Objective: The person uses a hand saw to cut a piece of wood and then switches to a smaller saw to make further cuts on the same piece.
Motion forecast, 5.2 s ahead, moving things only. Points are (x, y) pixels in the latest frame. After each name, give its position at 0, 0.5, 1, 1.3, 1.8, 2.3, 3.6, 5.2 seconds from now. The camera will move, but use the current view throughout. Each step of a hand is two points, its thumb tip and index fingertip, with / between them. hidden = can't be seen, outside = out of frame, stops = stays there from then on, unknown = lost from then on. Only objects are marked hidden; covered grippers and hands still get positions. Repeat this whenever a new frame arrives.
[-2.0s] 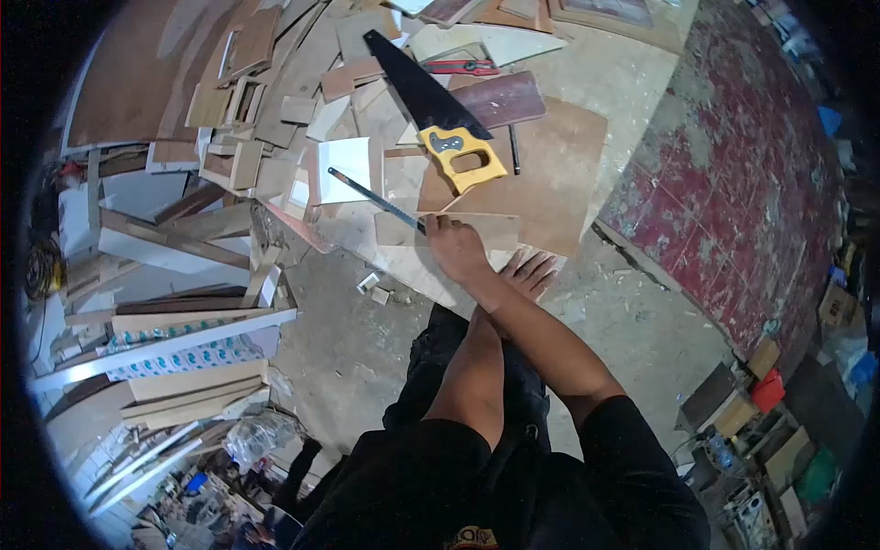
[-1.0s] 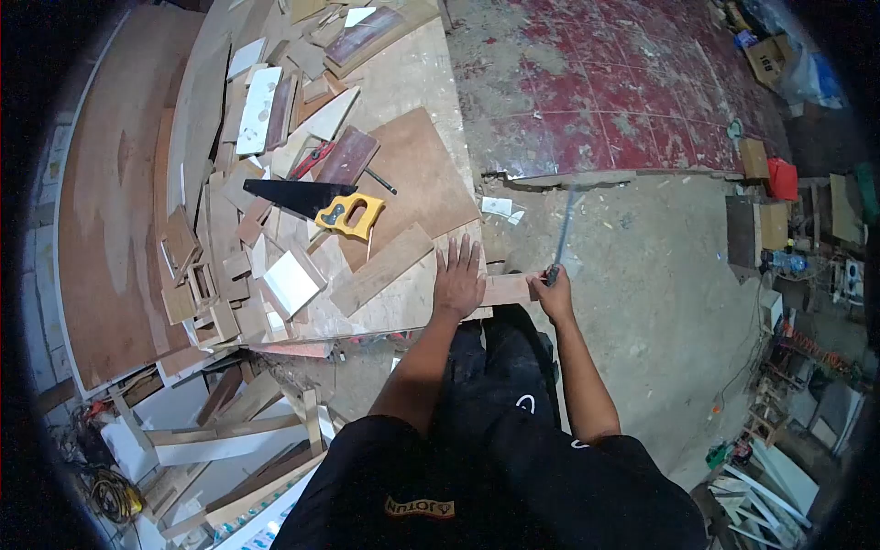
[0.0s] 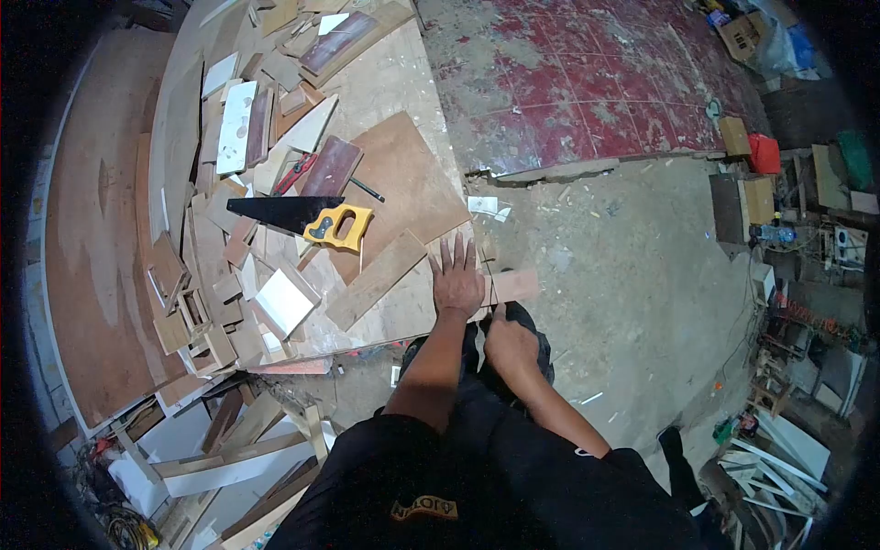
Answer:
thin hacksaw blade with black grip: (494, 296) (486, 283) (492, 277) (492, 278) (491, 280) (495, 273) (477, 268) (262, 230)
hand saw with yellow handle: (304, 216) (304, 216) (304, 216) (304, 216) (304, 216) (304, 216) (304, 216) (503, 236)
right hand: (498, 326)/(503, 310) (494, 312)/(496, 320) (503, 304)/(508, 311) (500, 303)/(505, 306) (499, 305)/(503, 311) (500, 300)/(508, 303) (495, 287)/(498, 284) (527, 306)/(533, 307)

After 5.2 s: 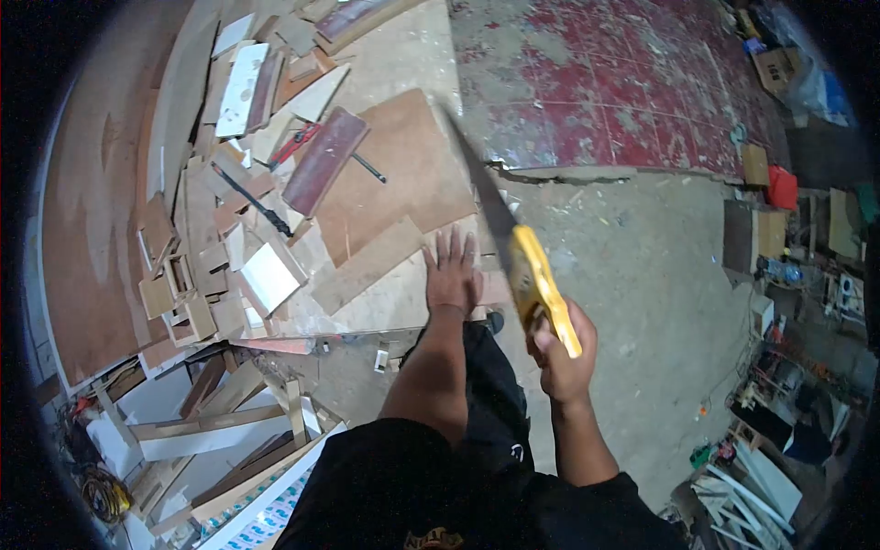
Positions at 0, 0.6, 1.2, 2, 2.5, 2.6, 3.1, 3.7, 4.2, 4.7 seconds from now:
hand saw with yellow handle: (512, 241) (502, 346) (498, 356) (504, 346) (500, 333) (505, 336) (495, 344) (514, 352) (509, 322) (511, 314)
right hand: (527, 324)/(534, 325) (495, 399)/(503, 409) (490, 415)/(497, 420) (497, 412)/(508, 418) (493, 400)/(505, 406) (495, 404)/(508, 409) (489, 412)/(501, 420) (508, 424)/(515, 434) (503, 384)/(512, 400) (506, 376)/(509, 391)

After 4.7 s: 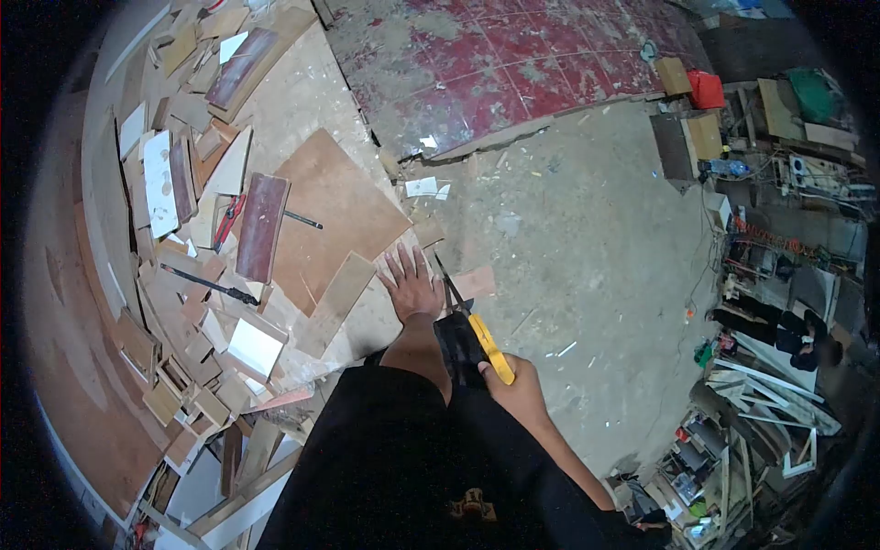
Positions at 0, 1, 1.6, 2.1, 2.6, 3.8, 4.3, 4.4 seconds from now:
hand saw with yellow handle: (469, 315) (477, 338) (491, 335) (496, 337) (482, 349) (472, 349) stops
right hand: (482, 367)/(489, 378) (494, 387)/(505, 395) (510, 383)/(520, 391) (511, 396)/(521, 401) (499, 394)/(508, 397) (483, 401)/(496, 397) (485, 397)/(497, 397) (487, 395)/(499, 394)

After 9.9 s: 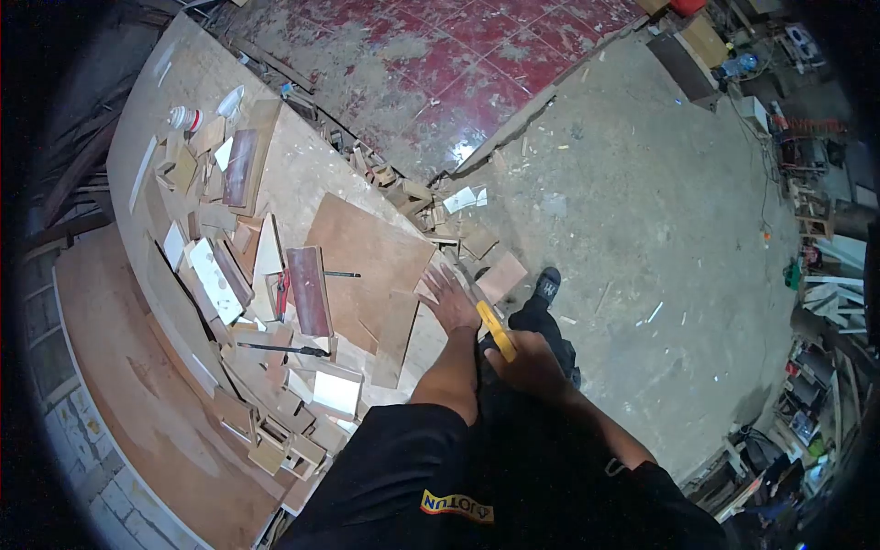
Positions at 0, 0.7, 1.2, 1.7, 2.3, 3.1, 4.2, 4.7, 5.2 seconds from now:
hand saw with yellow handle: (481, 307) (483, 306) (504, 324) (492, 317) (511, 339) (508, 353) (502, 327) stops
right hand: (489, 354)/(501, 345) (490, 354)/(504, 348) (511, 378)/(528, 379) (499, 371)/(513, 366) (521, 398)/(538, 393) (518, 411)/(533, 401) (514, 376)/(529, 377) (515, 372)/(528, 371) (514, 387)/(532, 381)

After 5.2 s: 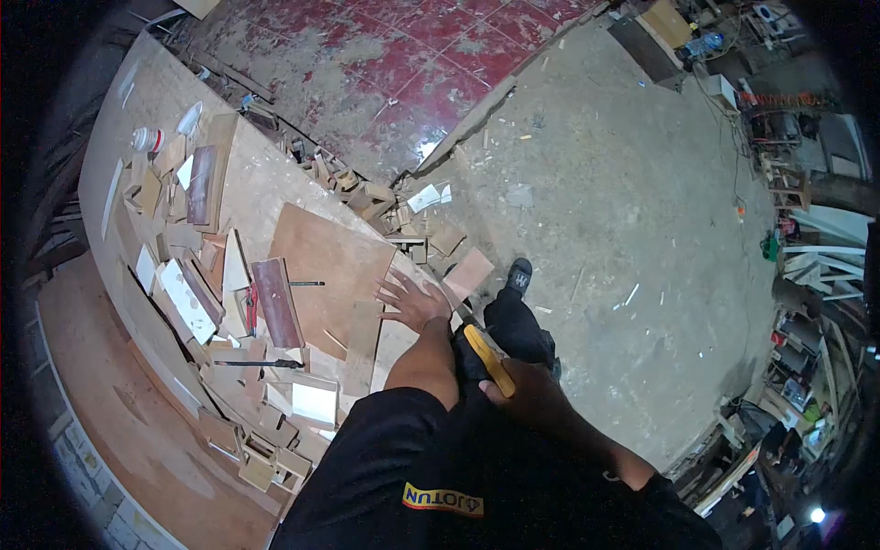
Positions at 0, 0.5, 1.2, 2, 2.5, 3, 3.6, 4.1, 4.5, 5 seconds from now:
hand saw with yellow handle: (469, 327) (471, 329) (479, 332) (475, 326) (503, 307) (484, 307) (477, 304) (461, 318) (460, 329) (467, 317)
right hand: (482, 385)/(501, 377) (478, 396)/(508, 364) (483, 393)/(513, 346) (496, 380)/(511, 369) (542, 329)/(552, 331) (518, 325)/(522, 332) (510, 331)/(523, 329) (481, 364)/(492, 357) (473, 385)/(490, 374) (488, 360)/(506, 363)

